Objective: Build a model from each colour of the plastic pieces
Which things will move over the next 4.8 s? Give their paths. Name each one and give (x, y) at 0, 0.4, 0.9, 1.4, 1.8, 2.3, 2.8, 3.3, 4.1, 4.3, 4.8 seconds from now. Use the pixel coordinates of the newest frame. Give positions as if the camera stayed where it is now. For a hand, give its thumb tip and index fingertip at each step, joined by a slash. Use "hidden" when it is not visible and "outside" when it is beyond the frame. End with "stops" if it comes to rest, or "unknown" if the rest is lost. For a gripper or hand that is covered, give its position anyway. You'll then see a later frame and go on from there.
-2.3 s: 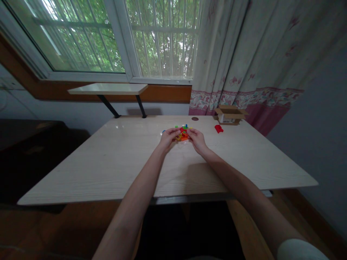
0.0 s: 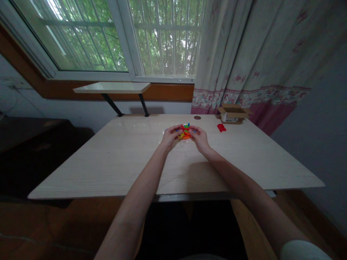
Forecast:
small red plastic piece: (184, 129) (184, 128) (187, 131) (184, 130) (185, 131) (186, 133) (187, 132) (186, 133) (188, 127) (188, 129) (214, 120)
right hand: (189, 131)/(189, 127) (190, 129)/(189, 128) (190, 130)/(189, 128) (188, 131)/(188, 129) (187, 134)/(187, 131) (187, 138)/(186, 128) (186, 139)/(187, 128) (187, 133)/(187, 131) (188, 132)/(191, 129) (187, 133)/(190, 127) (212, 124)/(213, 118)

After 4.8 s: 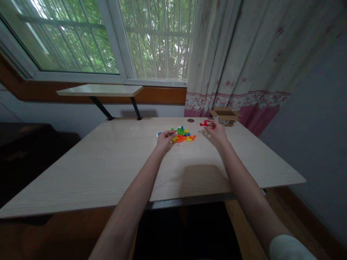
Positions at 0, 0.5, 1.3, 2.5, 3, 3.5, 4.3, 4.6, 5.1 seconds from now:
small red plastic piece: (206, 123) (217, 134) (217, 134) hidden (219, 135) stops
left hand: (177, 134)/(176, 132) (172, 134)/(173, 134) (172, 134)/(172, 134) (168, 135)/(169, 135) (169, 140)/(171, 135) (168, 141)/(169, 136) (169, 142)/(168, 136) (169, 131)/(168, 132) (169, 134)/(169, 140)
right hand: (205, 127)/(206, 122) (219, 134)/(221, 134) (219, 135)/(222, 137) (207, 131)/(205, 130) (189, 142)/(187, 139) (190, 142)/(188, 140) (190, 142)/(189, 139) stops

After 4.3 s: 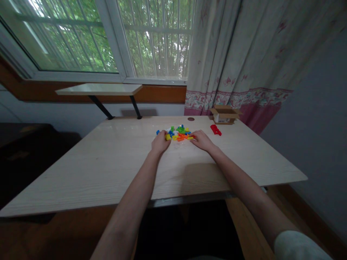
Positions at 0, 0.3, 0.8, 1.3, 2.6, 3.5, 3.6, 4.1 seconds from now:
yellow plastic block: (168, 136) (168, 135) (170, 138) (177, 137) (183, 133) stops
left hand: (170, 140)/(168, 135) (169, 130)/(168, 131) (169, 132)/(170, 138) (177, 131)/(178, 139) (180, 134)/(181, 133) (181, 135)/(182, 134) (181, 136)/(182, 134) (181, 135)/(181, 130)
right hand: (191, 140)/(189, 137) (192, 137)/(189, 135) (191, 138)/(189, 135) (184, 138)/(180, 130) (185, 137)/(184, 131) stops

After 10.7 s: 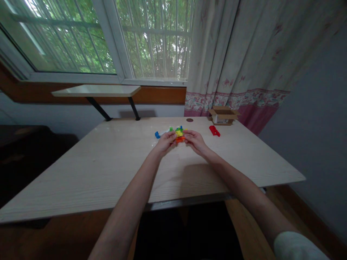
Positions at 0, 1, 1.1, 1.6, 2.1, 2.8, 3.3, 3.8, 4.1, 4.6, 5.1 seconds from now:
yellow plastic block: (179, 134) (181, 133) (181, 133) (181, 133) (180, 133) (181, 133) (185, 131) (226, 125) (225, 127) stops
right hand: (184, 136)/(183, 132) (184, 136)/(184, 133) (183, 136)/(184, 134) (183, 138)/(184, 131) (183, 137)/(184, 129) (184, 136)/(184, 131) (185, 135)/(186, 129) (224, 126)/(226, 125) (222, 128)/(226, 128) stops

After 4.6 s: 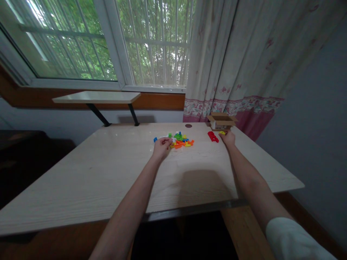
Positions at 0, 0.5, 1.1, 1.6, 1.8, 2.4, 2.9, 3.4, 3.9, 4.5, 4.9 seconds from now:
yellow plastic block: (173, 146) (173, 146) (173, 146) (173, 146) (173, 146) (173, 146) (173, 146) (180, 144) (184, 143) stops
left hand: (175, 139)/(172, 141) (175, 139)/(172, 141) (175, 139)/(172, 141) (172, 140)/(171, 142) (170, 142)/(171, 143) (170, 149)/(173, 146) (172, 147)/(173, 147) (181, 140)/(179, 144) (180, 142)/(181, 140) (181, 144)/(182, 140) (182, 146)/(181, 140)
right hand: (220, 134)/(224, 132) (220, 134)/(225, 132) (220, 134)/(225, 132) (220, 135)/(225, 132) (219, 135)/(226, 131) (192, 135)/(191, 134) (185, 147)/(182, 146) (183, 148)/(181, 140) stops

